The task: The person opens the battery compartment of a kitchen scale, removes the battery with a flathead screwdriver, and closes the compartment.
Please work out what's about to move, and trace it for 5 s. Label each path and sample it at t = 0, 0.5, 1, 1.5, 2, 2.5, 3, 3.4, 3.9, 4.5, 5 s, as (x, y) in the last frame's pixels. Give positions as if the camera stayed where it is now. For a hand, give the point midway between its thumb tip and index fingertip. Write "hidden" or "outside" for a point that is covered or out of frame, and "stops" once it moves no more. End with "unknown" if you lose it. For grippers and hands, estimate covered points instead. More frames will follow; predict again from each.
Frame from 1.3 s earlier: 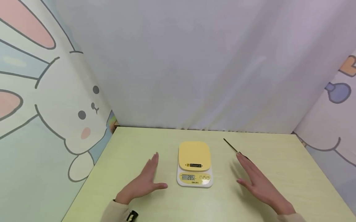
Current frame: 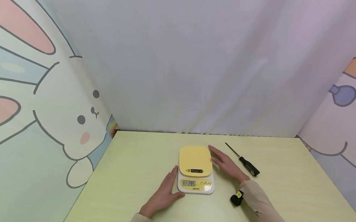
yellow and white kitchen scale: (196, 170) (196, 170) (196, 170) (196, 170) (196, 170) (196, 171) (200, 167) (200, 159) (198, 155) (195, 159) (194, 168)
left hand: (181, 182) (181, 182) (182, 183) (182, 184) (182, 183) (182, 183) (185, 179) (184, 161) (183, 144) (181, 137) (181, 146)
right hand: (211, 153) (210, 154) (210, 155) (211, 155) (212, 157) (212, 158) (213, 155) (214, 159) (213, 169) (214, 172) (213, 180)

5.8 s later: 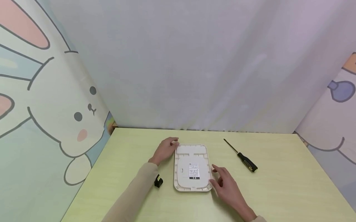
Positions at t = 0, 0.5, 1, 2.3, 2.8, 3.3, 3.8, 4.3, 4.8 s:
small white battery cover: (186, 171) (187, 172) (193, 173) (200, 172) (199, 172) (199, 171) (198, 171) stops
left hand: (179, 143) (178, 147) (175, 155) (174, 175) stops
right hand: (212, 176) (210, 175) (217, 163) (210, 148) (199, 171) stops

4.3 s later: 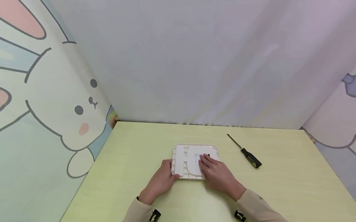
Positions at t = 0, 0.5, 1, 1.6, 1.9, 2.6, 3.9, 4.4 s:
black-handled flathead screwdriver: (245, 152) (245, 152) (245, 152) (245, 152) (247, 153) (238, 154) (224, 157) (220, 157)
small white battery cover: (200, 166) (199, 165) (207, 156) (230, 159) stops
right hand: (201, 168) (202, 169) (212, 157) (238, 158) (253, 159) (246, 149) (229, 154) (222, 153)

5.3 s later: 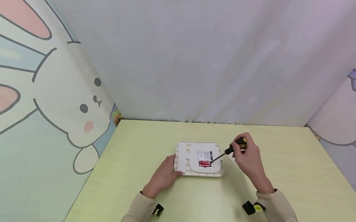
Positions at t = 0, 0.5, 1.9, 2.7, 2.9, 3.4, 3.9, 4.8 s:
black-handled flathead screwdriver: (229, 150) (238, 157) (239, 160) (232, 154) (226, 152) (238, 156) (240, 160) (240, 162)
right hand: (235, 143) (251, 152) (253, 155) (240, 149) (233, 146) (251, 151) (255, 155) (257, 158)

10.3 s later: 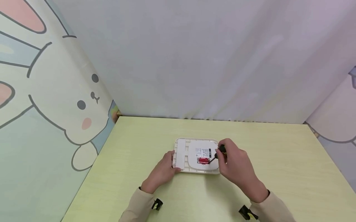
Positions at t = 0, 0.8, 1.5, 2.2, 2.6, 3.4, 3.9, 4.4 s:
black-handled flathead screwdriver: (217, 154) (234, 154) (238, 163) (227, 154) (237, 158) (239, 164) (229, 166) (249, 159)
right hand: (221, 151) (244, 149) (255, 161) (233, 149) (250, 154) (257, 162) (245, 164) (267, 159)

